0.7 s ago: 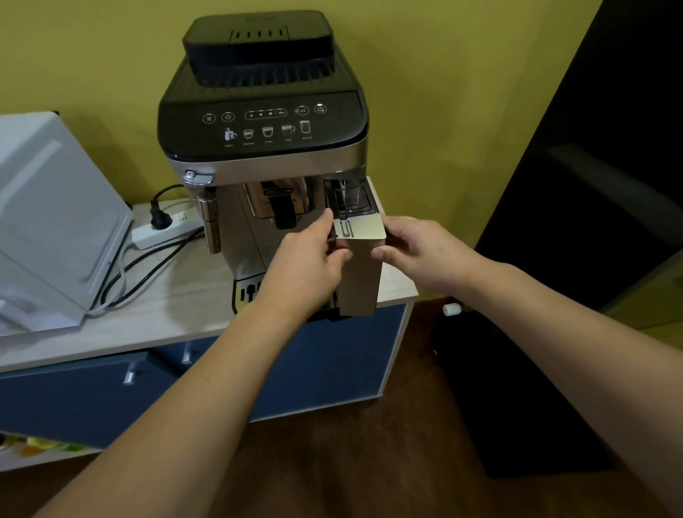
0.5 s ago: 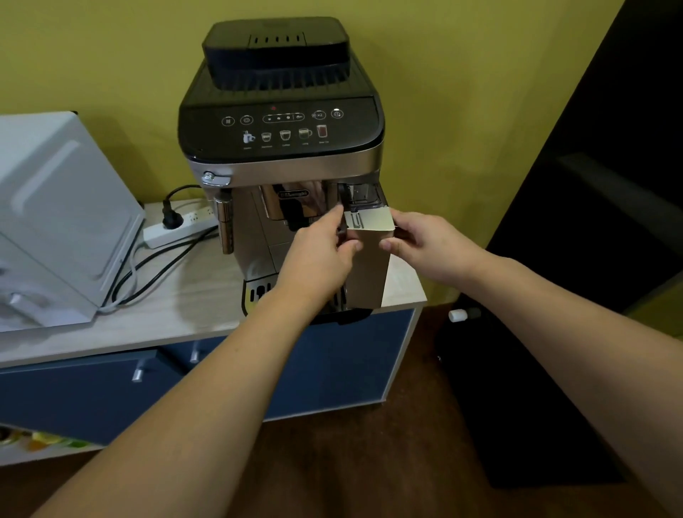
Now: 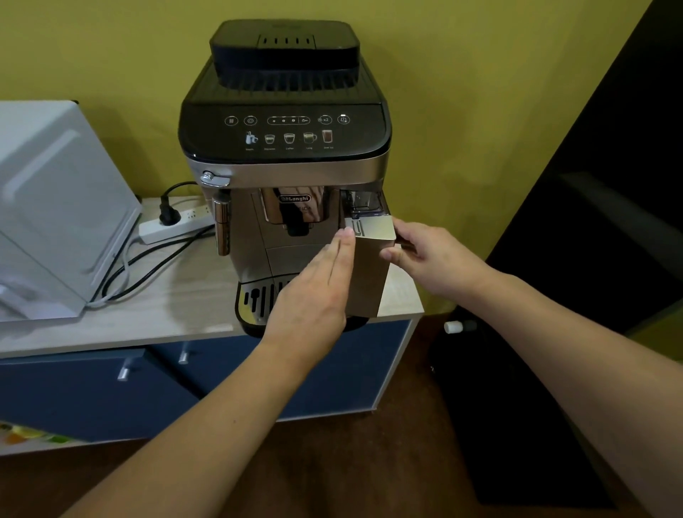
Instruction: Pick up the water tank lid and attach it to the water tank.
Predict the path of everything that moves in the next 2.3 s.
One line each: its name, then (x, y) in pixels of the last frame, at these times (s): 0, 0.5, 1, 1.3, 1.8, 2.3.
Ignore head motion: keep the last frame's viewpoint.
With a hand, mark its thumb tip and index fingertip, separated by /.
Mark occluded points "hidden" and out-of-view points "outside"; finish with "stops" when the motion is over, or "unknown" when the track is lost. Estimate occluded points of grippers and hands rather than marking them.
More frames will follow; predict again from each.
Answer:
silver-fronted water tank with lid: (368, 257) (368, 241) (361, 231) (359, 228) stops
left hand: (328, 294)/(344, 233) (342, 270)/(344, 205) (336, 256)/(343, 193) (325, 256)/(339, 195) (337, 261)/(339, 206) (331, 262)/(339, 199)
right hand: (377, 249)/(374, 221) (374, 229)/(380, 224) (370, 206)/(374, 213) (370, 201)/(368, 206) (370, 199)/(368, 204) (369, 200)/(372, 208)

